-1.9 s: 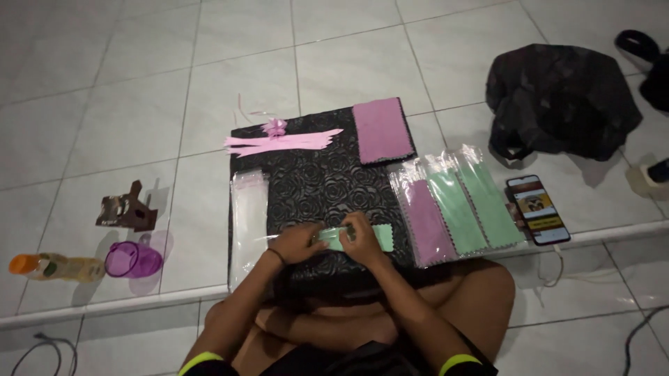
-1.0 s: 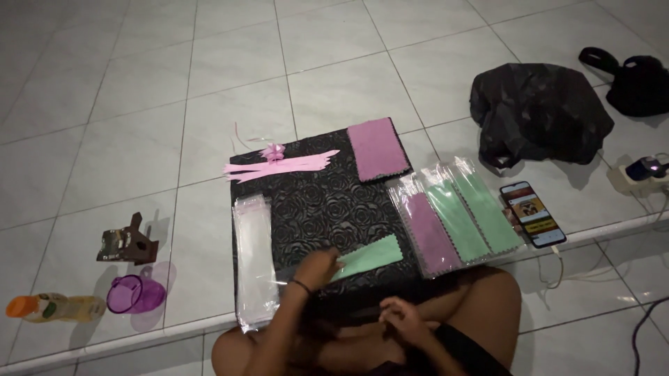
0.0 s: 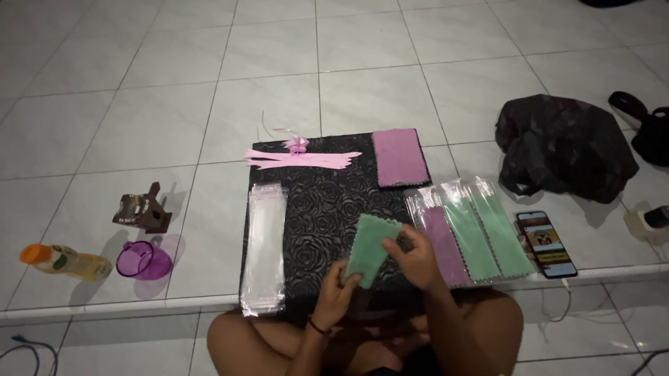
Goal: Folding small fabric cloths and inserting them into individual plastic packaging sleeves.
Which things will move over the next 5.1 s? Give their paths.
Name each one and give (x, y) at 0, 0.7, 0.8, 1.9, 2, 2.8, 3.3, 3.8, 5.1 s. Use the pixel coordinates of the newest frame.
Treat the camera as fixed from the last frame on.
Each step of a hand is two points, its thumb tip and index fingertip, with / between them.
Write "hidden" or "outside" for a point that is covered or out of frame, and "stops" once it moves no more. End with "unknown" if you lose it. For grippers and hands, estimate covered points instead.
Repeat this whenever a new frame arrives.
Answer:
green cloth with zigzag edges: (369, 250) (357, 266) (354, 268) (346, 265) (346, 264) (347, 266) (349, 264) (323, 254) (300, 248)
clear plastic sleeve: (366, 258) (356, 271) (354, 274) (349, 277) (349, 276) (351, 282) (352, 282) (339, 273) (377, 256)
left hand: (358, 279)/(356, 263) (355, 285)/(353, 267) (354, 283)/(352, 268) (340, 268)/(347, 261) (339, 264)/(346, 258) (336, 261)/(346, 257) (337, 264)/(347, 261) (307, 250)/(313, 243) (268, 249)/(277, 238)
right hand: (387, 246)/(385, 236) (373, 263)/(370, 248) (369, 267)/(366, 252) (357, 281)/(370, 240) (343, 285)/(363, 240) (363, 271)/(366, 254) (374, 268)/(372, 254) (365, 300)/(361, 279) (415, 220)/(440, 170)

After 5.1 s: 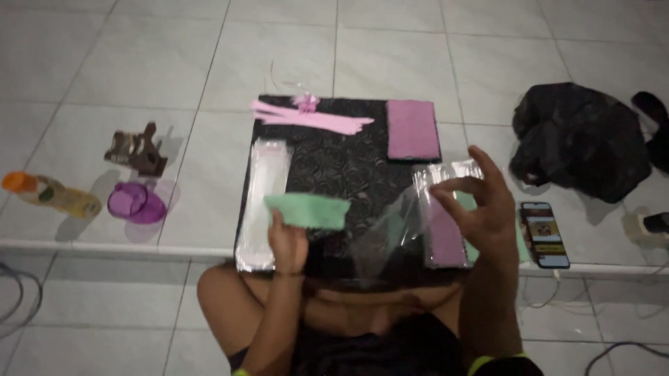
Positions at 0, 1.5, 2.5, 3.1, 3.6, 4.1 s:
green cloth with zigzag edges: (307, 211) (342, 214) stops
clear plastic sleeve: (392, 230) (358, 255) (324, 259) (309, 239) (305, 240) (329, 242)
left hand: (273, 208)/(283, 198) (288, 201)/(319, 185) (288, 247)/(291, 237) (296, 243)/(299, 234) (295, 243)/(299, 233) (323, 264)/(335, 251)
right hand: (437, 198)/(477, 149) (404, 260)/(408, 261) (390, 271)/(373, 265) unknown

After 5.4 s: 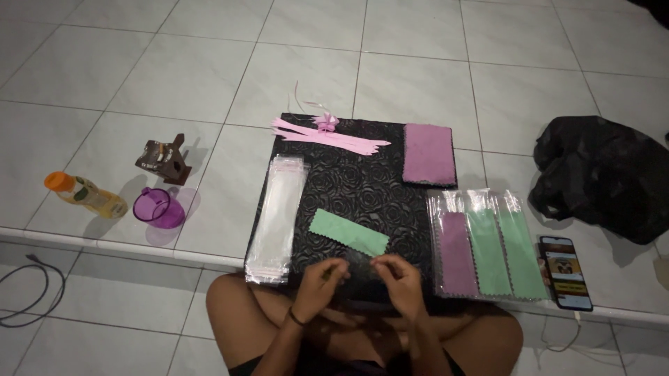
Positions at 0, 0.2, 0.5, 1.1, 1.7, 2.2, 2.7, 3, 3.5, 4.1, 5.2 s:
green cloth with zigzag edges: (349, 233) (349, 233) (349, 233) (349, 233) (349, 233) (349, 233) (349, 233) (349, 233) (352, 230) (383, 249) (384, 254)
clear plastic sleeve: (359, 269) (359, 273) (358, 275) (373, 273) (375, 278) (349, 277) (340, 279) (315, 272) (277, 266) (285, 265) (302, 264)
left hand: (345, 272)/(348, 265) (344, 272)/(345, 268) (341, 271)/(344, 267) (341, 294)/(342, 280) (331, 293)/(331, 273) (368, 289)/(346, 247) (351, 287)/(340, 262) (321, 280)/(306, 259) (285, 277)/(267, 258) (290, 276)/(277, 255) (303, 277)/(298, 249)
right hand: (379, 268)/(375, 260) (380, 269)/(376, 261) (374, 273)/(372, 259) (403, 259)/(402, 256) (415, 265)/(413, 261) (359, 284)/(357, 277) (351, 293)/(351, 275) (368, 256)/(369, 238) (361, 235)/(366, 219) (388, 252)/(386, 237) (355, 251)/(355, 247)

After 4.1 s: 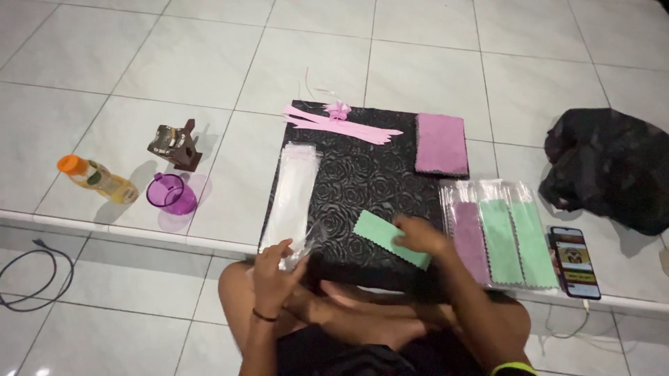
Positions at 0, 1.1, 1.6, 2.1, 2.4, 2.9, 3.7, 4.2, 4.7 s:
green cloth with zigzag edges: (393, 239) (395, 243) (395, 242) (395, 237) (390, 242) (389, 243) (392, 246) (402, 249) (408, 249)
clear plastic sleeve: (299, 251) (314, 250) (318, 250) (320, 248) (319, 248) (313, 248) (316, 248) (325, 242) (340, 239)
left hand: (304, 262)/(291, 240) (315, 264)/(311, 236) (318, 264)/(315, 237) (315, 263)/(313, 237) (314, 263)/(312, 236) (309, 264)/(307, 238) (311, 264)/(310, 237) (314, 255)/(318, 228) (326, 249)/(339, 224)
right hand: (398, 242)/(396, 228) (365, 240)/(365, 236) (364, 248)/(363, 237) (388, 231)/(382, 219) (377, 244)/(376, 231) (372, 239)/(374, 230) (371, 239)/(366, 236) (373, 243)/(371, 238) (377, 244)/(376, 236)

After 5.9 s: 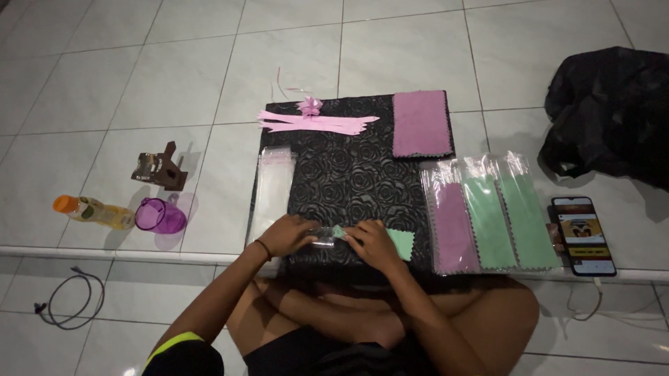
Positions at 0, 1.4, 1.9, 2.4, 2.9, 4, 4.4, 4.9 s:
green cloth with zigzag edges: (375, 240) (370, 244) (367, 239) (353, 243) (345, 248) (389, 271) (378, 280) (345, 286)
clear plastic sleeve: (320, 236) (323, 238) (326, 240) (325, 246) (333, 250) (389, 271) (379, 277) (346, 282)
left hand: (316, 242)/(317, 227) (321, 238)/(332, 226) (325, 243)/(329, 222) (329, 244)/(333, 225) (329, 247)/(332, 235) (366, 293)/(371, 272) (369, 294)/(371, 273) (349, 291)/(353, 275)
right hand: (345, 237)/(344, 233) (343, 243)/(342, 238) (354, 244)/(354, 224) (353, 234)/(351, 226) (359, 235)/(354, 229) (414, 265)/(426, 248) (401, 275)/(401, 265) (360, 279)/(358, 271)

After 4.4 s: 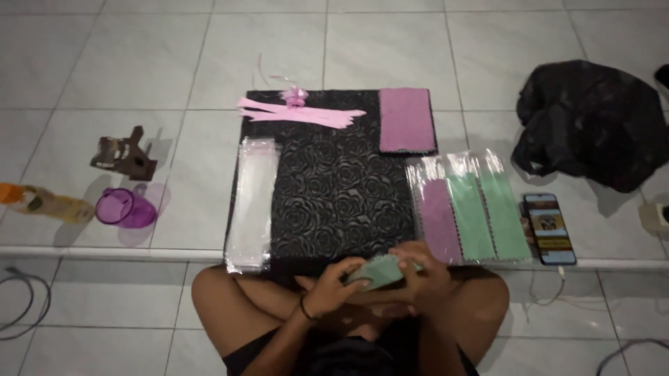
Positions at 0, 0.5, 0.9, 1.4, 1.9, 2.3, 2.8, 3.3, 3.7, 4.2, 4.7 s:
green cloth with zigzag edges: (380, 273) (350, 279) (334, 281) (353, 283) (363, 274) (445, 230) (505, 206) (499, 211) (498, 217) stops
clear plastic sleeve: (383, 270) (352, 275) (334, 280) (354, 280) (358, 259) (444, 216) (502, 198) (496, 204) stops
left hand: (364, 287)/(366, 267) (345, 285)/(349, 269) (342, 302)/(343, 265) (344, 295)/(353, 287) (364, 281)/(364, 277) (350, 234)/(346, 216) (314, 221)/(309, 209) (313, 222)/(309, 215) (315, 223)/(309, 217) (313, 221)/(304, 208) (312, 226)/(303, 213)
right hand: (399, 268)/(400, 259) (362, 272)/(360, 264) (359, 294)/(352, 280) (374, 300)/(381, 264) (379, 293)/(381, 276) (460, 254)/(467, 243) (519, 219)/(522, 206) (505, 225)/(512, 207) (499, 220)/(506, 203) (372, 198)/(387, 175) (358, 172)/(375, 160)

